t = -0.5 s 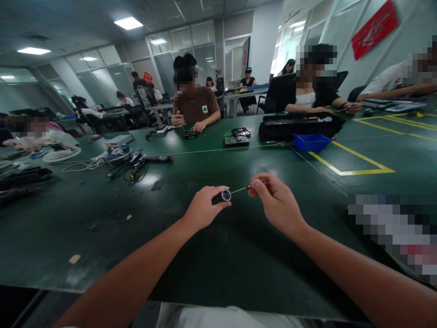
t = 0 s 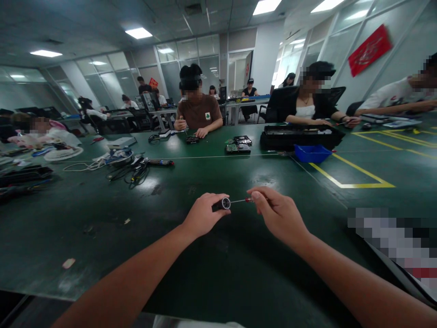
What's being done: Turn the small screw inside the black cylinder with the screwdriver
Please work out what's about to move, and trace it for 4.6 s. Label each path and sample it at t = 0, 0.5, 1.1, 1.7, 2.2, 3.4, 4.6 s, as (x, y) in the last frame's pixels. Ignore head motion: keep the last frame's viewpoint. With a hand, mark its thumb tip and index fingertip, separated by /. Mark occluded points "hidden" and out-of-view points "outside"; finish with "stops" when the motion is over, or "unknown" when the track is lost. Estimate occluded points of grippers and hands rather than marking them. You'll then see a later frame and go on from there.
right hand: (253, 194)/(247, 196) (253, 194)/(244, 187) (254, 195)/(248, 188) (253, 190)/(249, 192) (257, 186)/(253, 191) (253, 195)/(247, 186) (251, 191)/(253, 199)

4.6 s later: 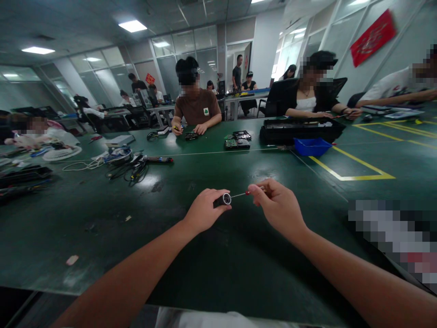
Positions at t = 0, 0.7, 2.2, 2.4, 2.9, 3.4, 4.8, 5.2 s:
small red-handled screwdriver: (248, 192) (247, 195) (249, 192) (249, 191) (248, 192) (247, 196) (256, 187) (253, 188)
right hand: (250, 186)/(252, 193) (252, 189)/(246, 187) (255, 184)/(251, 187) (255, 184)/(251, 187) (253, 189)/(250, 188) (253, 191)/(246, 190) (262, 176)/(258, 183) (260, 178)/(256, 184)

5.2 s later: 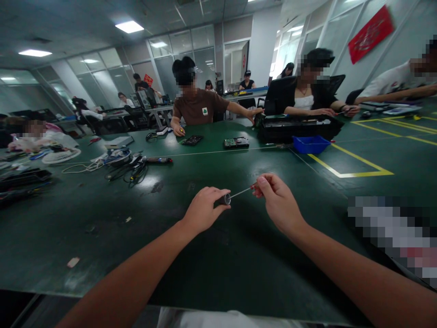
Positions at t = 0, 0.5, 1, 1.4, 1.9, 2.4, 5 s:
black cylinder with silver rim: (223, 200) (223, 199) (223, 199) (221, 199) (212, 186) (212, 199) hidden
small round metal insert: hidden hidden hidden (229, 200) (218, 200) hidden hidden
left hand: (228, 206)/(231, 192) (228, 206)/(231, 191) (228, 206)/(230, 192) (227, 206)/(228, 192) (218, 188)/(219, 180) (222, 202)/(220, 197) unknown
right hand: (259, 177)/(255, 182) (252, 182)/(250, 186) (259, 180)/(255, 184) (256, 183)/(253, 187) (259, 181)/(256, 184) (256, 182)/(253, 185) (253, 184)/(250, 187)

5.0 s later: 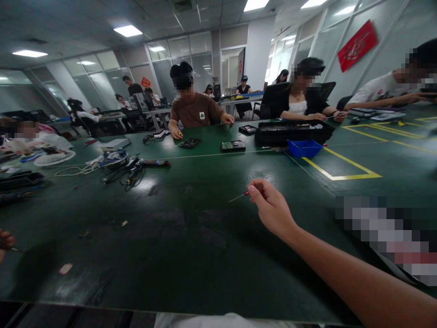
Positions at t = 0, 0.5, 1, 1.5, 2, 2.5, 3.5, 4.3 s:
black cylinder with silver rim: hidden hidden (90, 192) (198, 182) (217, 197) (219, 202) (219, 203) (224, 207)
right hand: (249, 186)/(246, 190) (248, 187)/(246, 190) (248, 188)/(245, 190) (248, 187)/(245, 190) (254, 188)/(249, 186) (245, 193)/(243, 191) (249, 191)/(242, 188) (255, 179)/(251, 189)

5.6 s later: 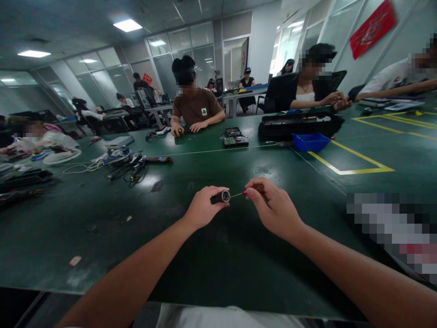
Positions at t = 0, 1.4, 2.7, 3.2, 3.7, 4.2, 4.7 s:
small red-handled screwdriver: (244, 192) (244, 192) (245, 190) (246, 193) (246, 195) (246, 194) (253, 186)
right hand: (248, 189)/(246, 190) (248, 189)/(246, 190) (249, 187)/(247, 188) (251, 187)/(244, 185) (250, 185)/(249, 193) (250, 187)/(248, 189) (260, 173)/(256, 180)

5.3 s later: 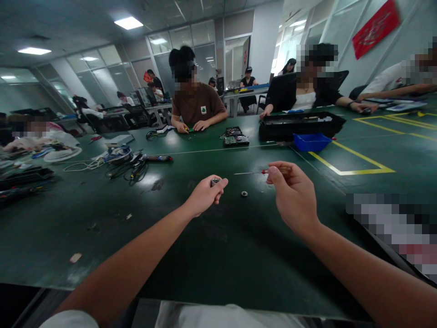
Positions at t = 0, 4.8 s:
small red-handled screwdriver: (264, 171) (253, 179)
right hand: (270, 168)/(267, 166) (257, 174)/(255, 175)

